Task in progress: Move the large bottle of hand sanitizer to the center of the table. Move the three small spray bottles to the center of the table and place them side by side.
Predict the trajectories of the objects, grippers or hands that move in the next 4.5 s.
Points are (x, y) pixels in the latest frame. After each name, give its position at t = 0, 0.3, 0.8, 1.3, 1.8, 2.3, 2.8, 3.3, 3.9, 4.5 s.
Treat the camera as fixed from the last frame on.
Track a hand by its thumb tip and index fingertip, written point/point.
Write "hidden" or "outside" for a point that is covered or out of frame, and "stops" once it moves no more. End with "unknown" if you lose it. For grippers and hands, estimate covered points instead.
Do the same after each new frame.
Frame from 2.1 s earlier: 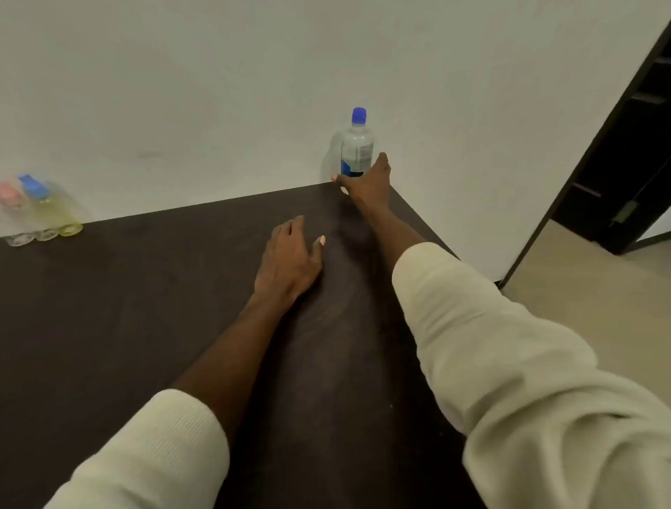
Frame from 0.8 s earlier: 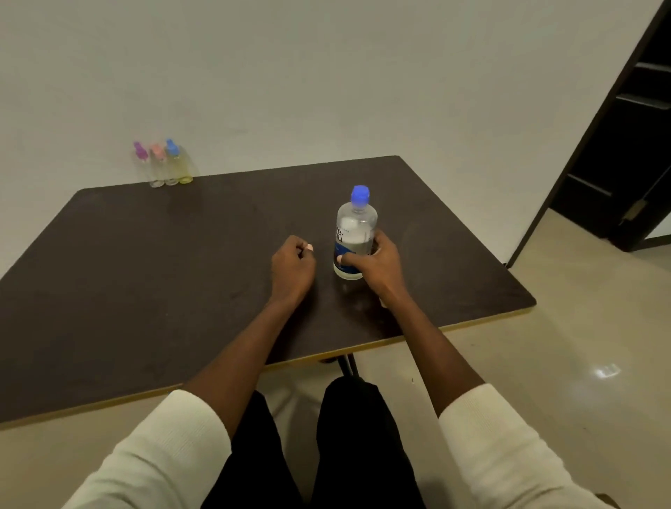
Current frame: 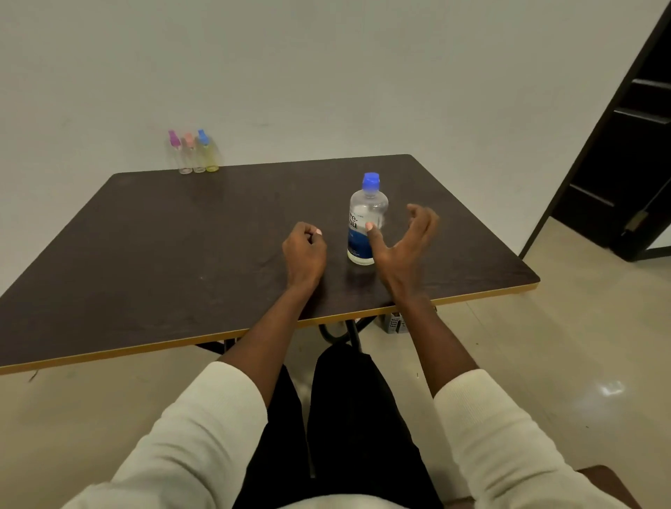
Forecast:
small yellow spray bottle: (210, 157) (210, 157) (210, 157) (210, 157) (207, 155) (209, 156) (209, 158) (240, 199) (295, 248) (296, 245)
light blue spray top with tube: (203, 137) (203, 137) (203, 137) (203, 137) (202, 138) (206, 140) (205, 140) (241, 175) (293, 221) (293, 219)
small spray bottle with pink top: (195, 153) (195, 153) (195, 153) (195, 153) (193, 150) (196, 155) (189, 161) (214, 195) (267, 242) (268, 238)
small spray bottle with purple top: (179, 152) (179, 152) (179, 152) (179, 152) (162, 150) (136, 185) stops
left hand: (314, 234)/(319, 236) (286, 231)/(290, 232) (199, 199)/(199, 199) (185, 166)/(170, 159) (200, 162)/(197, 154) (201, 164)/(192, 158) (198, 158)/(192, 163) (226, 196)/(220, 197) (279, 248)/(264, 245) (276, 238)/(251, 234)
right hand: (369, 226)/(407, 209) (330, 229)/(328, 224) (239, 202)/(241, 199) (211, 167)/(226, 158) (204, 162)/(213, 154) (207, 163)/(212, 160) (207, 165)/(213, 163) (234, 205)/(235, 196) (296, 256)/(289, 236) (292, 256)/(310, 229)

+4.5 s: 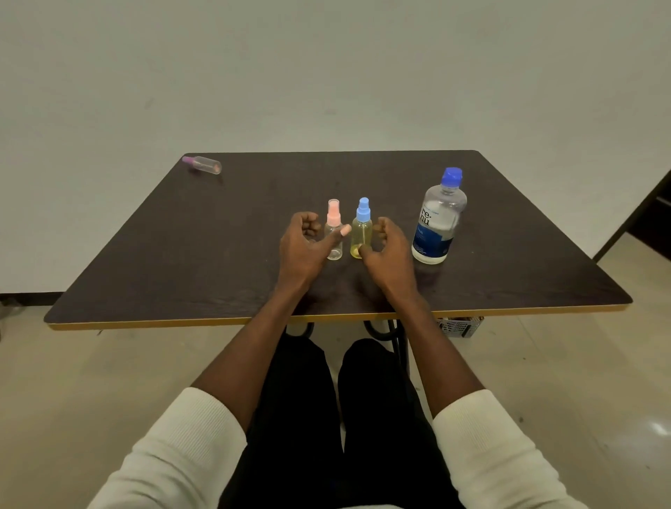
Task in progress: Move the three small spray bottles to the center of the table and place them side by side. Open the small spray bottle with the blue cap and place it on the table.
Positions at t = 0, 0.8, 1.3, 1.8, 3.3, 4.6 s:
small yellow spray bottle: (361, 238) (361, 238) (361, 238) (361, 238) (361, 238) (362, 262)
light blue spray top with tube: (363, 210) (363, 210) (363, 210) (363, 210) (363, 210) (362, 233)
small spray bottle with purple top: (203, 165) (203, 165) (204, 164) (214, 167) (302, 229) (301, 226)
left hand: (344, 227)/(319, 221) (170, 193)/(172, 205) (191, 176)/(188, 185) (193, 176)/(191, 184) (315, 244)/(303, 232) (351, 244)/(347, 220)
right hand: (356, 246)/(375, 221) (220, 195)/(223, 195) (199, 169)/(211, 154) (213, 170)/(220, 173) (348, 258)/(348, 254) (355, 272)/(358, 248)

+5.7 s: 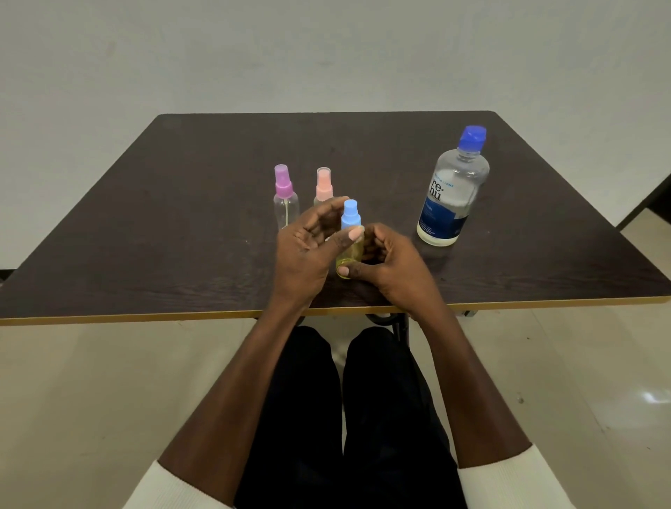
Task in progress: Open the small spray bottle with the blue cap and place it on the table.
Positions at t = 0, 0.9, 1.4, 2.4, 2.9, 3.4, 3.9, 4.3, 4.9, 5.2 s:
small yellow spray bottle: (350, 254) (350, 255) (347, 248) (317, 240) (316, 241) (316, 242) (317, 243) (316, 243) (355, 242) (371, 236)
light blue spray top with tube: (350, 215) (350, 216) (301, 172) (197, 205) (199, 208) (202, 208) (211, 208) stops
left hand: (352, 233)/(339, 198) (351, 230)/(336, 205) (313, 187)/(292, 172) (205, 205)/(193, 215) (209, 208)/(193, 215) (213, 206)/(190, 212) (219, 207)/(187, 204) (220, 205)/(190, 207) (317, 225)/(307, 224) (381, 244)/(360, 206)
right hand: (339, 269)/(350, 243) (339, 269)/(350, 245) (336, 270)/(349, 244) (305, 258)/(315, 234) (306, 261)/(315, 236) (305, 263)/(313, 236) (307, 265)/(313, 238) (306, 265)/(314, 237) (345, 261)/(362, 239) (362, 262)/(378, 239)

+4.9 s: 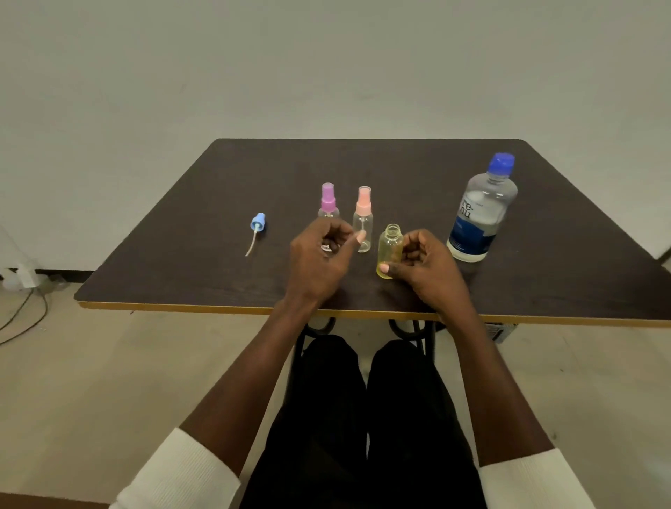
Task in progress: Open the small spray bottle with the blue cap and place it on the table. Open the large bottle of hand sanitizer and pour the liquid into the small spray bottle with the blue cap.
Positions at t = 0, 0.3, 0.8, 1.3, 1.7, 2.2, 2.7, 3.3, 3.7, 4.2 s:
dark blue screw cap: (501, 165) (501, 165) (501, 165) (501, 165) (501, 160) (502, 161) (502, 160) (500, 160) (499, 160) (546, 185)
small yellow spray bottle: (389, 252) (405, 248) stops
left hand: (357, 235)/(347, 234) (413, 254)/(395, 221) (393, 218)/(383, 213) (520, 220)/(467, 181) (511, 217)/(470, 189) stops
right hand: (379, 269)/(395, 250) (395, 270)/(410, 250) (443, 251)/(459, 235) (520, 158)/(527, 167) (480, 164)/(497, 158) (485, 169)/(504, 156) (488, 166)/(505, 158) (489, 167)/(504, 155) (488, 167)/(504, 157) (538, 189)/(551, 189)

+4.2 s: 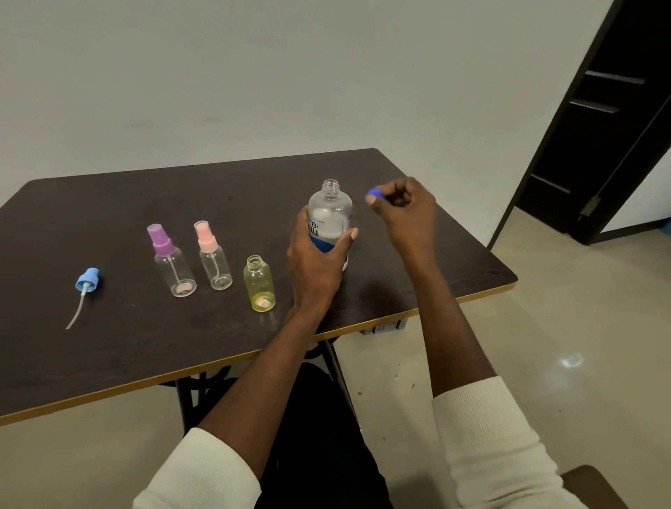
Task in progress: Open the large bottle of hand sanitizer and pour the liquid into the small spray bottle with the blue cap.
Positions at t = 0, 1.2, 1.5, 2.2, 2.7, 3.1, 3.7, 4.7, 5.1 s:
large clear bottle with blue label: (329, 222) (328, 229) (327, 230) (300, 247) (297, 250) (295, 249) (296, 246) stops
dark blue screw cap: (375, 194) (390, 247) stops
left hand: (353, 228)/(314, 205) (292, 241)/(273, 224) (284, 271)/(235, 233) (278, 279)/(254, 261) (279, 279)/(255, 259) stops
right hand: (371, 199)/(380, 197) (322, 230)/(347, 204) (304, 225)/(337, 198) (283, 266)/(288, 213) (283, 278)/(278, 222) (283, 278)/(274, 225) (288, 274)/(272, 219) (289, 269)/(268, 217) (288, 269)/(265, 218)

